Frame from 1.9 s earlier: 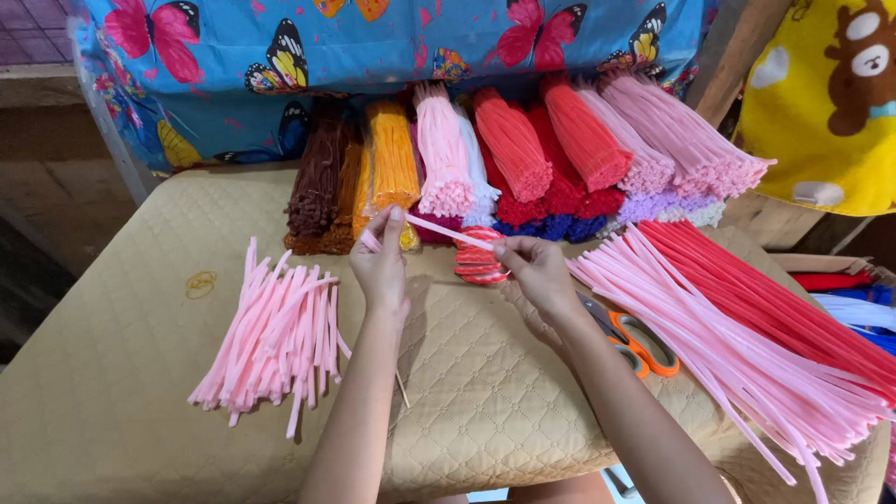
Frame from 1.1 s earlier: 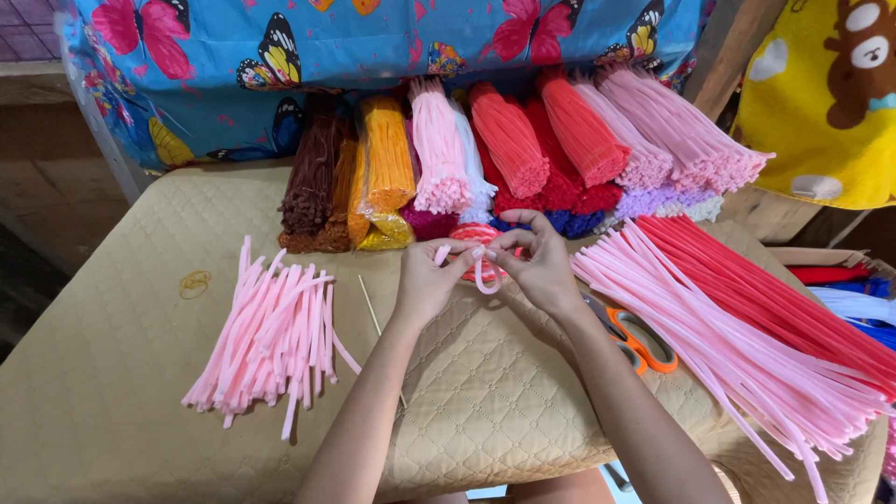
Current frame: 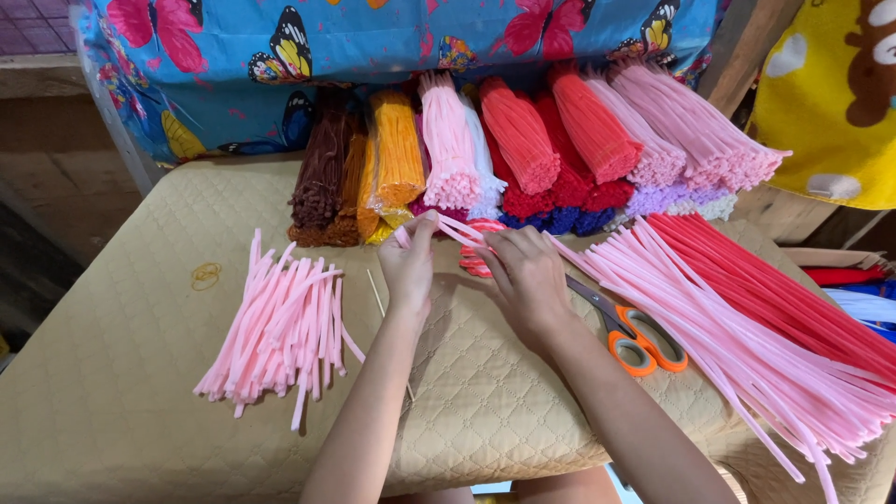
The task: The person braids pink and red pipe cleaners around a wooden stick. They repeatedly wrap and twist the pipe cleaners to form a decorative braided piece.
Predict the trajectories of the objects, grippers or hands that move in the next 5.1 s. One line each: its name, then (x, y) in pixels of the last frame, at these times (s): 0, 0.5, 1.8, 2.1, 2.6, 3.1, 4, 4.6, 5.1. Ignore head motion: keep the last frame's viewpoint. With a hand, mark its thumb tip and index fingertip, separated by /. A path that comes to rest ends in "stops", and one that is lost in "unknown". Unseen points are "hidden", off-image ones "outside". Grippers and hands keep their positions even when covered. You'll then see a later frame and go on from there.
bunch of folded pink pipe cleaners: (437, 228) (434, 226) (442, 228) (443, 229) (438, 228) (413, 219) (459, 234) (441, 228) (458, 229)
left hand: (435, 218)/(434, 218) (438, 214)/(437, 215) (458, 210)/(457, 207) (465, 217)/(459, 208) (457, 210)/(452, 205) (410, 205)/(414, 204) (466, 220)/(464, 218) (446, 216)/(444, 211) (489, 231)/(482, 229)
right hand: (476, 250)/(481, 240) (475, 251)/(478, 253) (486, 249)/(483, 250) (480, 263)/(479, 257) (480, 262)/(478, 257) (519, 231)/(512, 216) (481, 262)/(490, 233) (484, 251)/(483, 246) (487, 249)/(483, 242)

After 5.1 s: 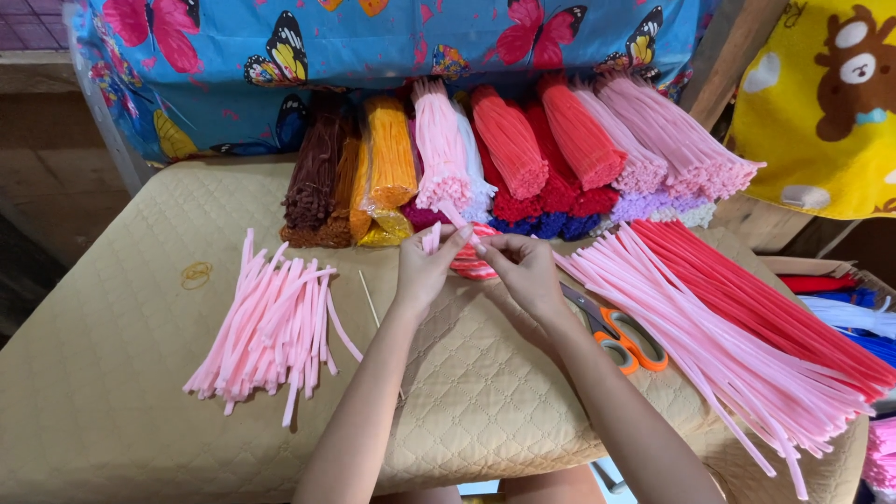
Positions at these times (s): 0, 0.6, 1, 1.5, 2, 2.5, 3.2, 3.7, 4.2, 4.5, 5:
bunch of folded pink pipe cleaners: (451, 228) (468, 231) (446, 237) (455, 240) (453, 229) (450, 227) (468, 227) (445, 217) (432, 212) (461, 219) (465, 225)
left hand: (481, 230)/(474, 228) (486, 236)/(480, 234) (433, 211)/(440, 180) (441, 216)/(445, 184) (477, 223)/(471, 231) (477, 225)/(470, 230) (485, 242)/(482, 237) (479, 219)/(471, 234) (451, 205)/(443, 226) (484, 228)/(479, 232) (488, 236)/(484, 240)
right hand: (479, 248)/(475, 242) (492, 240)/(487, 234) (477, 255)/(475, 251) (470, 246)/(466, 247) (481, 238)/(479, 242) (475, 242)/(473, 243) (477, 256)/(474, 252) (470, 262)/(466, 262) (454, 273)/(457, 279) (488, 232)/(482, 241) (479, 239)/(478, 240)

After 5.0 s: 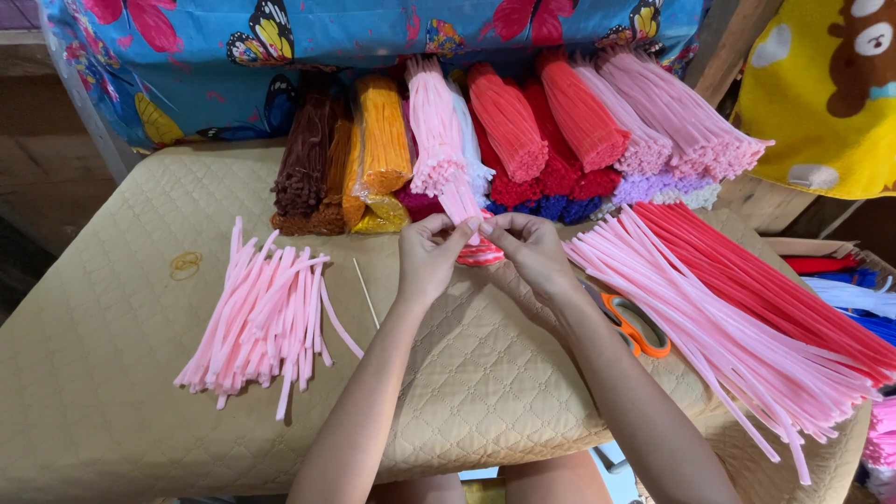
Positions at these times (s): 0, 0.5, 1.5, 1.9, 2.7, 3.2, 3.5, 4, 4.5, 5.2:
bunch of folded pink pipe cleaners: (461, 210) (462, 204) (441, 208) (461, 216) (475, 266) (456, 233) (451, 233) (442, 225) (374, 206) (331, 204)
red pipe cleaner: hidden hidden hidden hidden hidden hidden hidden (657, 183) (422, 217) (459, 196)
left hand: (484, 222)/(480, 225) (475, 209)/(470, 211) (464, 202)/(458, 201) (433, 192)/(433, 188) (494, 277)/(506, 294) (478, 228)/(476, 250) (470, 231)/(486, 236) (461, 214)/(484, 209) (380, 187)/(390, 168) (335, 183)/(345, 164)
right hand: (475, 225)/(474, 226) (483, 216)/(478, 216) (463, 223)/(464, 222) (491, 218)/(488, 222) (491, 254)/(488, 245) (708, 270)/(715, 260) (721, 269)/(722, 268) (678, 201)/(680, 183) (460, 239)/(456, 235) (558, 197)/(555, 193)

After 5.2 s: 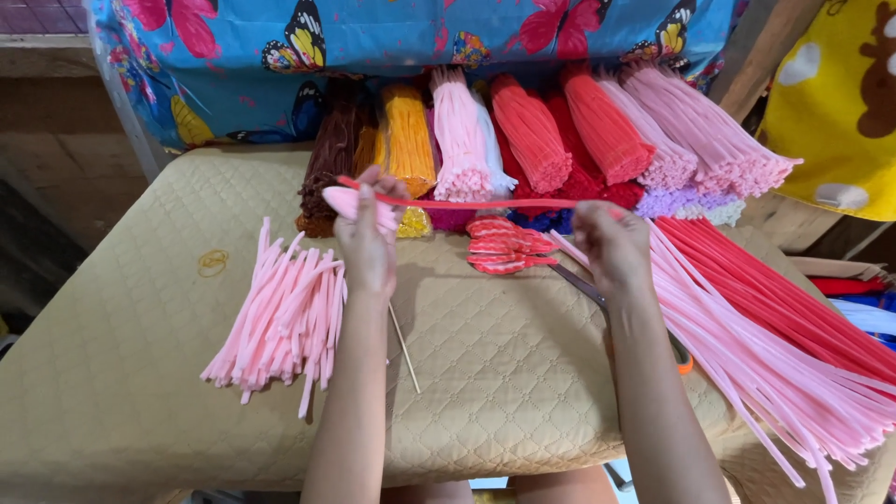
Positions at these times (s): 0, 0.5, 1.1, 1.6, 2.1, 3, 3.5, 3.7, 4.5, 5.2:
bunch of folded pink pipe cleaners: (358, 209) (467, 228) (436, 220) (396, 214) (443, 213) (446, 229) (456, 246) (467, 262) (449, 259) (457, 288)
red pipe cleaner: (483, 204) (504, 297) (487, 253) (468, 235) (472, 248) (471, 252) (476, 278) (485, 298) (548, 357) (492, 365)
left hand: (363, 188)/(373, 170) (492, 223)/(503, 234) (455, 203)/(471, 208) (403, 194)/(413, 182) (466, 206)/(484, 209) (466, 227)/(475, 234) (486, 247)/(487, 259) (495, 266)/(496, 280) (477, 263)/(483, 276) (477, 299)/(475, 315)
right hand: (580, 209)/(578, 205) (497, 230)/(498, 216) (479, 254)/(489, 222) (485, 253)/(492, 236) (476, 271)/(470, 257) (492, 228)/(497, 227) (493, 219)/(485, 214) (481, 226)/(482, 225) (477, 289)/(478, 305) (474, 272)/(471, 263)

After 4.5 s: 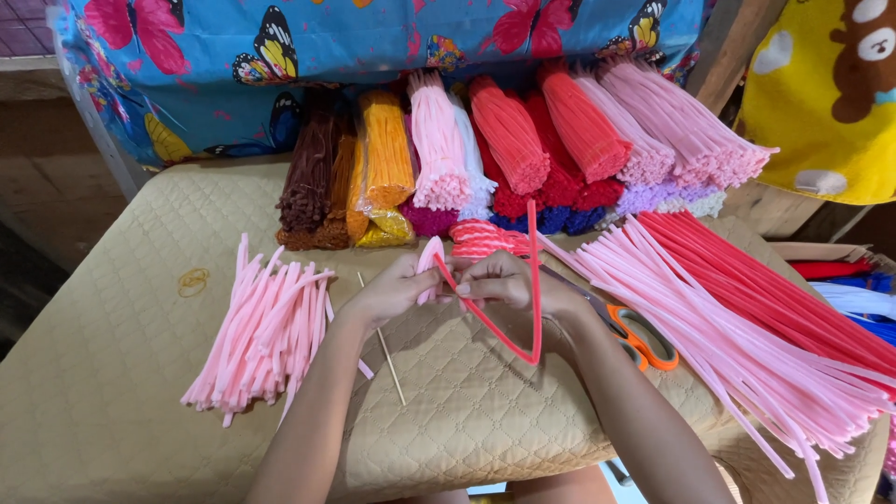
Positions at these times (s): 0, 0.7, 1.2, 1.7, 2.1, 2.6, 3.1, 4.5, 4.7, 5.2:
bunch of folded pink pipe cleaners: (428, 266) (439, 294) (444, 283) (453, 286) (407, 271) (420, 288) (422, 298) (392, 288) (394, 317) (400, 331)
red pipe cleaner: (532, 358) (477, 370) (475, 363) (472, 359) (423, 271) (449, 284) (446, 290) (420, 254) (434, 291) (436, 302)
left hand: (457, 268)/(463, 281) (461, 303)/(459, 320) (453, 286)/(451, 305) (453, 299)/(452, 318) (408, 288)/(403, 296) (413, 299)/(423, 311) (425, 303)/(433, 315) (403, 263)/(407, 267) (408, 293)/(414, 297) (421, 313)/(423, 312)
right hand: (459, 294)/(460, 310) (454, 277)/(451, 269) (452, 281)/(456, 277) (461, 258)/(466, 267) (529, 199)/(540, 174) (437, 298)/(429, 276) (443, 291)/(439, 286) (455, 281)/(453, 271) (437, 302)/(426, 289) (449, 307)/(434, 298)

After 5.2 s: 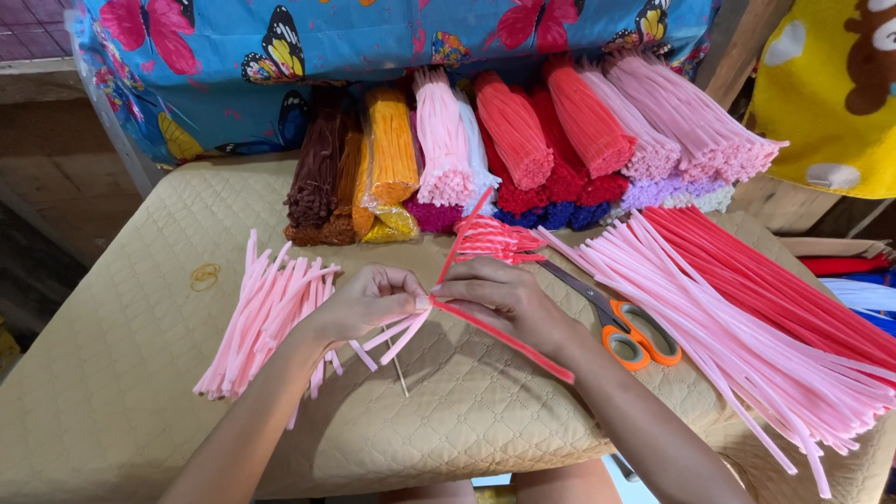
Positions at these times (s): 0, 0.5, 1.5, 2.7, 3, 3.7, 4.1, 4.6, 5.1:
bunch of folded pink pipe cleaners: (403, 326) (464, 285) (434, 215) (472, 268) (467, 264) (447, 285) (477, 307) (466, 303) (469, 295)
red pipe cleaner: (438, 298) (475, 288) (447, 194) (473, 232) (471, 232) (439, 233) (487, 266) (477, 266) (484, 259)
thin wooden stick: (385, 330) (385, 330) (385, 330) (473, 234) (469, 231) (449, 236) (479, 270) (468, 267) (465, 258)
left hand: (424, 309)/(426, 308) (465, 293)/(459, 291) (445, 215)/(446, 208) (484, 246)/(478, 234) (478, 241)/(468, 236) (439, 231)/(451, 242) (489, 272)/(484, 280) (474, 276)/(472, 279) (478, 264)/(476, 265)
right hand: (450, 303)/(436, 295) (477, 282)/(482, 292) (514, 240)/(515, 237) (518, 222)/(514, 217) (506, 229)/(499, 222) (485, 292)/(473, 265) (508, 189)/(505, 188) (502, 199)/(500, 195) (504, 196)/(506, 187)

